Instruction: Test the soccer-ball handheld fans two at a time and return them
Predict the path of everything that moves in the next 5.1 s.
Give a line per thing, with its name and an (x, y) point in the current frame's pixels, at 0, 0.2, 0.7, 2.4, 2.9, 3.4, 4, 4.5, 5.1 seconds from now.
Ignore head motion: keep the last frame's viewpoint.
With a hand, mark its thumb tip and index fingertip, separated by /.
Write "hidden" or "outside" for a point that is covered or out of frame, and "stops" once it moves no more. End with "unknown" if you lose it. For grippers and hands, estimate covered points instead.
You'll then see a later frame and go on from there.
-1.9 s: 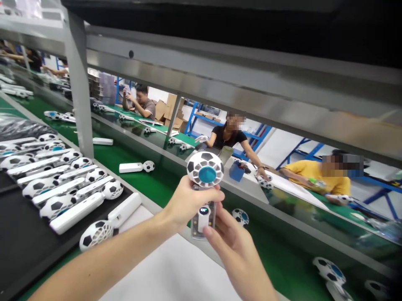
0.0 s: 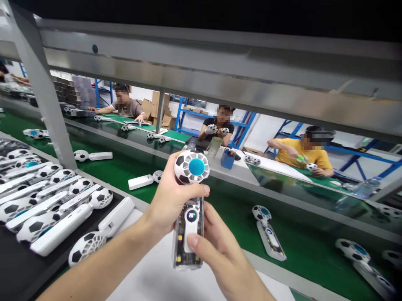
soccer-ball handheld fan: (190, 209) (191, 209) (193, 210) hidden outside outside outside hidden hidden
soccer-ball handheld fan: (93, 156) (93, 156) (93, 156) (93, 156) (93, 156) (93, 156) (131, 174) (164, 180) (184, 218)
soccer-ball handheld fan: (146, 180) (146, 180) (146, 180) (146, 180) (146, 180) (146, 180) (217, 212) (278, 237) (344, 278)

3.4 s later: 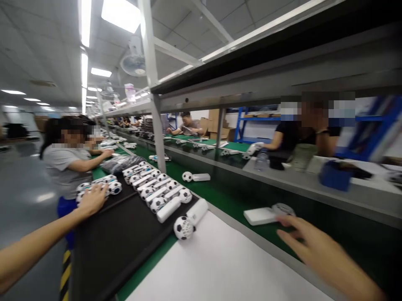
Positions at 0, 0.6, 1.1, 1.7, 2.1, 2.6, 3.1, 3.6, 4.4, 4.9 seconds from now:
soccer-ball handheld fan: (99, 192) (118, 189) hidden hidden hidden hidden hidden hidden hidden hidden
soccer-ball handheld fan: (196, 177) (207, 179) (230, 183) (240, 201) (318, 155) (385, 189) (333, 187) (336, 194) (331, 193) (303, 194)
soccer-ball handheld fan: (270, 215) (322, 219) outside outside hidden hidden hidden hidden outside outside
left hand: (112, 195)/(112, 187) (213, 183)/(212, 177) (228, 182)/(226, 176) (231, 196)/(226, 196) (275, 161)/(279, 162) (339, 203)/(341, 191) (362, 232)/(338, 193) (371, 240)/(346, 206) (367, 227)/(335, 186) (314, 185)/(325, 186)
right hand: (280, 232)/(275, 222) (274, 234)/(280, 227) (393, 268)/(401, 278) outside outside outside outside/(393, 199) outside outside unknown

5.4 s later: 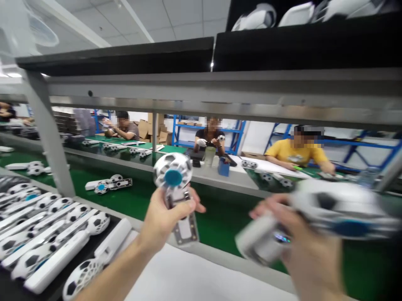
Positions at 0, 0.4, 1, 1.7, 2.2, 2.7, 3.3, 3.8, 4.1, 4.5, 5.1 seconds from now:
soccer-ball handheld fan: (178, 199) (135, 203) (157, 206) (149, 215) hidden (225, 215) (331, 253) stops
soccer-ball handheld fan: (308, 224) (234, 214) (395, 272) stops
soccer-ball handheld fan: (113, 185) (113, 185) (113, 185) (113, 185) (113, 185) (144, 195) (189, 213) (257, 204) (356, 204) hidden hidden
soccer-ball handheld fan: (104, 181) (104, 181) (104, 181) (104, 181) (104, 181) (104, 181) (104, 181) (145, 195) (167, 186) (235, 165) (212, 211)
left hand: (195, 195)/(191, 189) (156, 188)/(148, 192) (188, 193)/(184, 202) (191, 189)/(185, 201) (200, 189)/(195, 191) (172, 194)/(169, 189) (172, 204)/(183, 196) (147, 196)/(145, 190) (171, 177)/(170, 177) (204, 167)/(202, 160) (188, 212)/(212, 199)
right hand: (255, 199)/(257, 201) (225, 204)/(229, 204) (187, 229)/(184, 213) (178, 232)/(176, 218) (186, 223)/(184, 215) (208, 210)/(207, 208) (197, 224)/(196, 203) (230, 199)/(223, 193) (262, 200)/(248, 186) (284, 203)/(263, 181) (277, 214)/(242, 192)

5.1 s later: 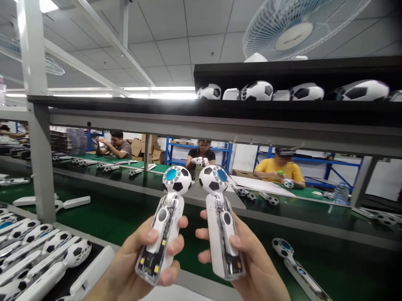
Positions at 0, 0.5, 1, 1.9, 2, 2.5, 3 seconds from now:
soccer-ball handheld fan: (220, 222) (206, 207) (202, 219) (198, 223) (199, 222) stops
soccer-ball handheld fan: (165, 224) (159, 203) hidden (127, 215) (122, 214) hidden (139, 221)
left hand: (161, 230)/(181, 218) (179, 231)/(172, 201) (176, 257)/(182, 214) (174, 251)/(181, 215) (173, 249)/(182, 215) (176, 249)/(182, 217) (173, 256)/(182, 220)
right hand: (227, 229)/(207, 211) (204, 226)/(220, 199) (203, 239)/(211, 202) stops

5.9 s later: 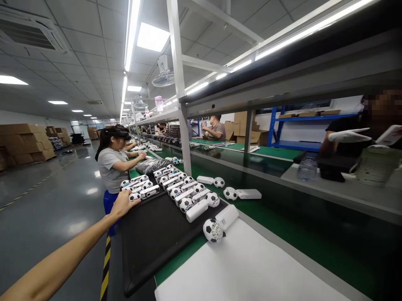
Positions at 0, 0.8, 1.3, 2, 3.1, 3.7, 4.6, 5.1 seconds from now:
soccer-ball handheld fan: hidden outside (386, 235) (375, 226) (369, 228) outside outside hidden
soccer-ball handheld fan: (242, 194) (242, 194) (242, 194) (242, 194) hidden (320, 231) (320, 219) (353, 239)
left hand: (139, 196)/(135, 192) outside/(382, 210) outside/(374, 193) outside/(394, 195) (400, 191)/(365, 197) (345, 238)/(330, 227) (331, 217)/(316, 211) (341, 207)/(331, 215)

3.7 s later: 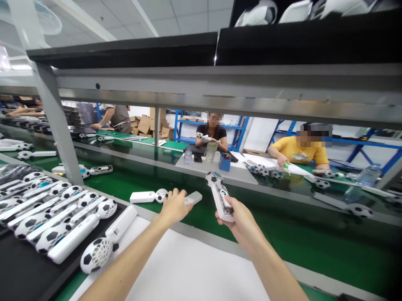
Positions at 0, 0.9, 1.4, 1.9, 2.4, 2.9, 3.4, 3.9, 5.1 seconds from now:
soccer-ball handheld fan: (213, 201) (230, 199) (301, 232) stops
soccer-ball handheld fan: (187, 200) (186, 193) (197, 201) (224, 187) (233, 187) (244, 187) (234, 193) (237, 191) (370, 236)
soccer-ball handheld fan: (149, 196) (149, 196) (149, 196) (174, 205) (177, 179) (188, 164) (216, 180) (233, 184) hidden
left hand: (194, 201)/(190, 196) (189, 190)/(184, 189) (191, 184)/(188, 190) (174, 200)/(172, 195) (180, 177)/(184, 181) (183, 172)/(193, 164) (204, 197)/(197, 172) (215, 201)/(204, 170) (182, 171)/(187, 161)

